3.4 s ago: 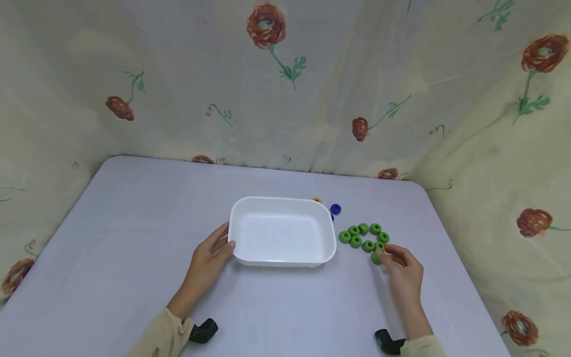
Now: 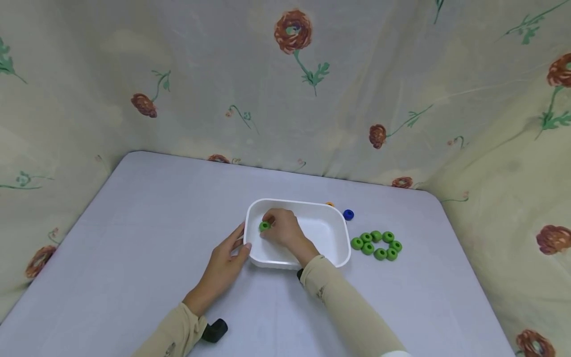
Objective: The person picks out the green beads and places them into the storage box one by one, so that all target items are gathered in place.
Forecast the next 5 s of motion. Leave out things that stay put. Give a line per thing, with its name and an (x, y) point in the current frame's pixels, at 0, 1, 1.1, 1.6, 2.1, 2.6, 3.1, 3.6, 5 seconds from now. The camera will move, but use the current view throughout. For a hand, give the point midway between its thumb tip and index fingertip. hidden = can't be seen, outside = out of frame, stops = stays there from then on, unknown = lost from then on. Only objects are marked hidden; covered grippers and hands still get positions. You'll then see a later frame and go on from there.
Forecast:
right hand: (270, 224) (268, 221) (269, 221) (309, 223) (368, 239) (381, 250) (382, 256) (381, 259) (391, 257)

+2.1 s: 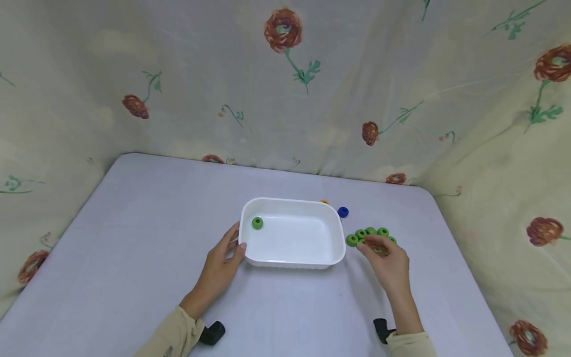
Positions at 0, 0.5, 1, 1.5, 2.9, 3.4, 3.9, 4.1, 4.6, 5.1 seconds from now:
right hand: (362, 236) (375, 246) (377, 252) (376, 255) (386, 253) (389, 248) (387, 246) stops

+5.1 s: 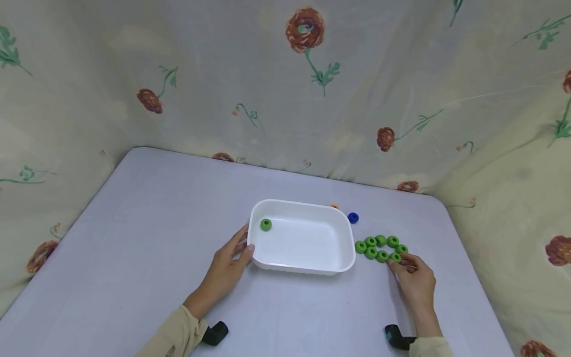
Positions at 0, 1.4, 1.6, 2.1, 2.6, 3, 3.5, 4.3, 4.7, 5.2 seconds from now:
green bead: (395, 258) (328, 229) (314, 228) (285, 229) (271, 231) (265, 235) stops
right hand: (395, 254) (331, 227) (317, 225) (290, 226) (276, 229) (271, 232) (271, 230) (315, 225) (357, 233) (386, 242)

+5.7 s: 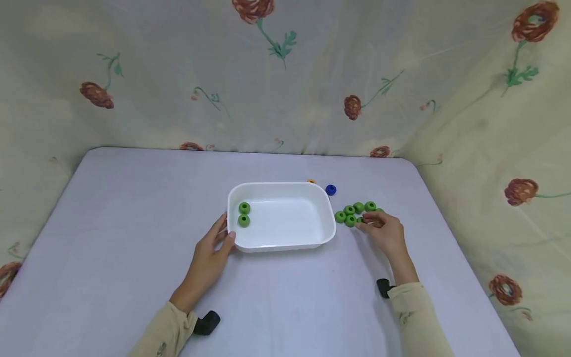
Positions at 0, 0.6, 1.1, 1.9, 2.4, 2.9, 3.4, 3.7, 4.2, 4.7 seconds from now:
green bead: (360, 225) (360, 225) (360, 225) (363, 221) (361, 214) (332, 205) (280, 213) (261, 217) (245, 226) (242, 227)
right hand: (362, 217) (367, 221) (365, 219) (364, 219) (362, 212) (333, 204) (286, 213) (268, 217) (253, 225) (251, 226)

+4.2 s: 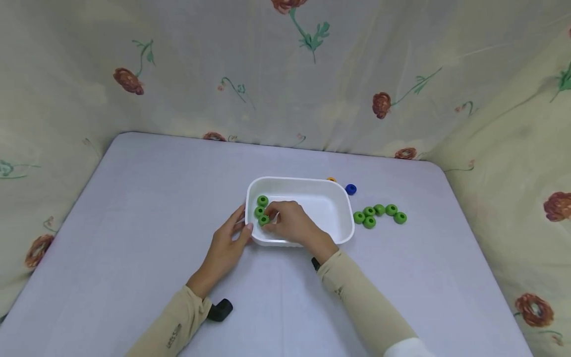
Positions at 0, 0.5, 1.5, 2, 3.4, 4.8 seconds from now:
right hand: (271, 220) (269, 220) (280, 213) (332, 193) (395, 209) (402, 218)

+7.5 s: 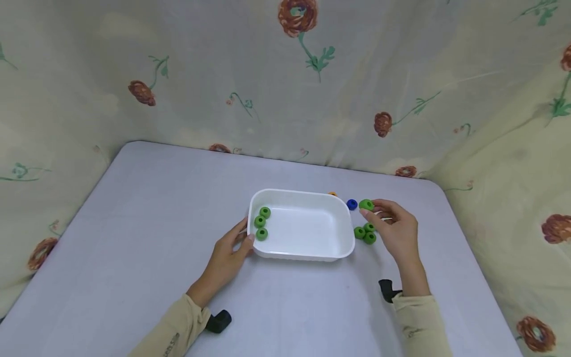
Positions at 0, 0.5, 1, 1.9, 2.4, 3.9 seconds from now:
green bead: (367, 206) (326, 211) (290, 228) (267, 240) (262, 240) (259, 240)
right hand: (367, 204) (330, 212) (296, 228) (275, 239) (271, 238) (284, 227)

